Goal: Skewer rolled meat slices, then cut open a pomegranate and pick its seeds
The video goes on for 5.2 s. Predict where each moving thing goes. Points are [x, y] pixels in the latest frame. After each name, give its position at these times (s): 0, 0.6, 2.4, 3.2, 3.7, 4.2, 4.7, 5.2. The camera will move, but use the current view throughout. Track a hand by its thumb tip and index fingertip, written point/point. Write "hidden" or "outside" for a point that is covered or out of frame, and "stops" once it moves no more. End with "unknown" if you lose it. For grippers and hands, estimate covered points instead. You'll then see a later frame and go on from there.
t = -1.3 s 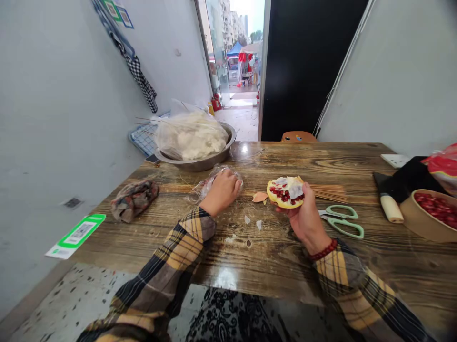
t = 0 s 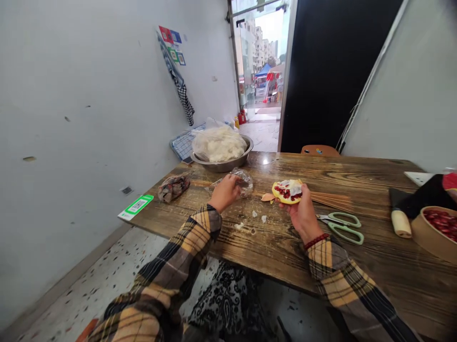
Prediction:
pomegranate half: [288, 191] [292, 191] [274, 193] stops
left hand: [238, 188]/[242, 184] [273, 237]/[263, 212] [265, 196]/[268, 191] [267, 190]/[268, 197] [265, 191]/[267, 198] [266, 193]/[268, 199] [266, 192]/[265, 199] [268, 195]/[271, 191]
right hand: [301, 185]/[288, 184] [305, 185]/[291, 183] [283, 185]/[277, 184] [284, 184]/[278, 183] [285, 185]/[277, 185] [285, 187]/[276, 189] [283, 184]/[276, 185] [285, 184]/[280, 183]

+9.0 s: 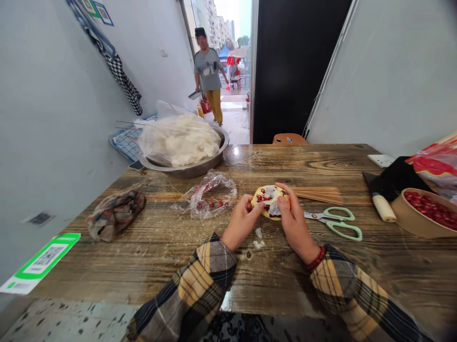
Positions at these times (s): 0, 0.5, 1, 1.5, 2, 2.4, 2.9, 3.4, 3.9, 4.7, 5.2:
pomegranate half: [269, 201] [269, 203] [273, 203] [271, 213] [274, 213] [275, 213] [278, 210] [280, 211] [279, 211] [277, 215] [278, 211]
left hand: [265, 203]/[260, 204] [259, 210]/[260, 205] [256, 199]/[257, 205] [261, 198]/[259, 209] [258, 201]/[265, 206] [258, 204]/[265, 209] [260, 201]/[262, 207] [257, 200]/[253, 205] [262, 200]/[262, 205] [258, 206]/[265, 210] [223, 183]/[230, 189]
right hand: [280, 197]/[276, 186] [277, 198]/[275, 187] [283, 192]/[275, 187] [277, 196]/[268, 196] [278, 195]/[269, 197] [280, 196]/[270, 197] [286, 191]/[270, 194] [287, 191]/[272, 192] [283, 194]/[271, 194] [277, 198]/[268, 199] [281, 194]/[270, 194]

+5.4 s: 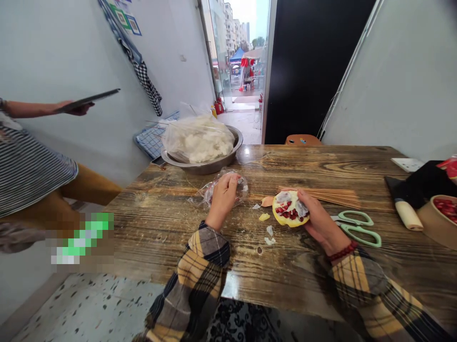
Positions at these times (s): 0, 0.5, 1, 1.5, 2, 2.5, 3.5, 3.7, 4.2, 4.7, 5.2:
pomegranate half: [291, 208] [292, 204] [288, 198] [282, 202] [277, 203] [280, 210] [282, 211] [283, 210] [293, 204] [293, 205] [287, 213]
larger yellow pomegranate peel piece: hidden hidden hidden hidden hidden hidden hidden [264, 200] [261, 197] [263, 228] [263, 228]
left hand: [237, 177]/[243, 180] [244, 177]/[246, 176] [278, 197]/[278, 199] [272, 194]/[273, 195] [273, 193]/[269, 195] [265, 198]/[267, 205] [263, 197]/[267, 205] [262, 194]/[265, 204] [262, 191]/[263, 203] [267, 194]/[272, 200] [280, 204]/[273, 207]
right hand: [295, 191]/[283, 191] [300, 187]/[286, 188] [299, 187]/[289, 182] [291, 188]/[282, 186] [288, 188]/[279, 187] [283, 196]/[278, 193] [284, 197]/[277, 193] [284, 197]/[278, 192] [294, 191]/[285, 188] [295, 191]/[287, 186] [290, 194]/[281, 197]

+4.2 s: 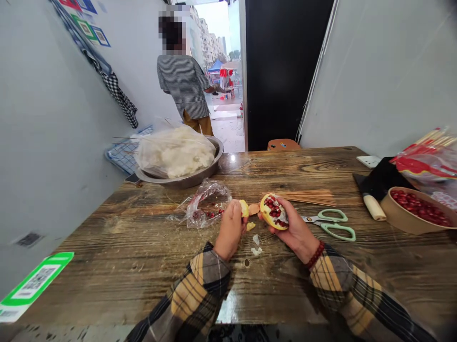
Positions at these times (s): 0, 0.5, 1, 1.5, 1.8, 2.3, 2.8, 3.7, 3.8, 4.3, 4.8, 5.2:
pomegranate half: [275, 212] [274, 214] [269, 222] [271, 222] [271, 221] [271, 219] [272, 210] [268, 219] stops
larger yellow pomegranate peel piece: [243, 208] [248, 240] stops
left hand: [244, 202]/[246, 215] [249, 205]/[255, 210] [262, 214]/[256, 217] [253, 215]/[255, 218] [262, 215]/[257, 219] [249, 215]/[254, 217] [255, 210]/[257, 209] [252, 206]/[253, 212] [251, 205]/[253, 212] [253, 215]/[255, 214] [259, 212]/[252, 217] [254, 212]/[252, 216]
right hand: [274, 199]/[266, 196] [274, 199]/[268, 194] [271, 203]/[263, 206] [271, 202]/[263, 208] [270, 202]/[263, 208] [272, 198]/[262, 205] [280, 193]/[268, 196] [272, 199]/[261, 203] stops

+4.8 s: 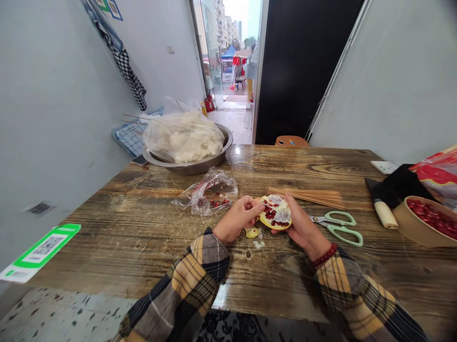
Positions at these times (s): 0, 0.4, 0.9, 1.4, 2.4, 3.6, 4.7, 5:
left hand: [267, 205]/[257, 210] [260, 205]/[258, 209] [268, 207]/[258, 208] [268, 208]/[261, 210] [271, 207]/[266, 211] [256, 199]/[256, 211] stops

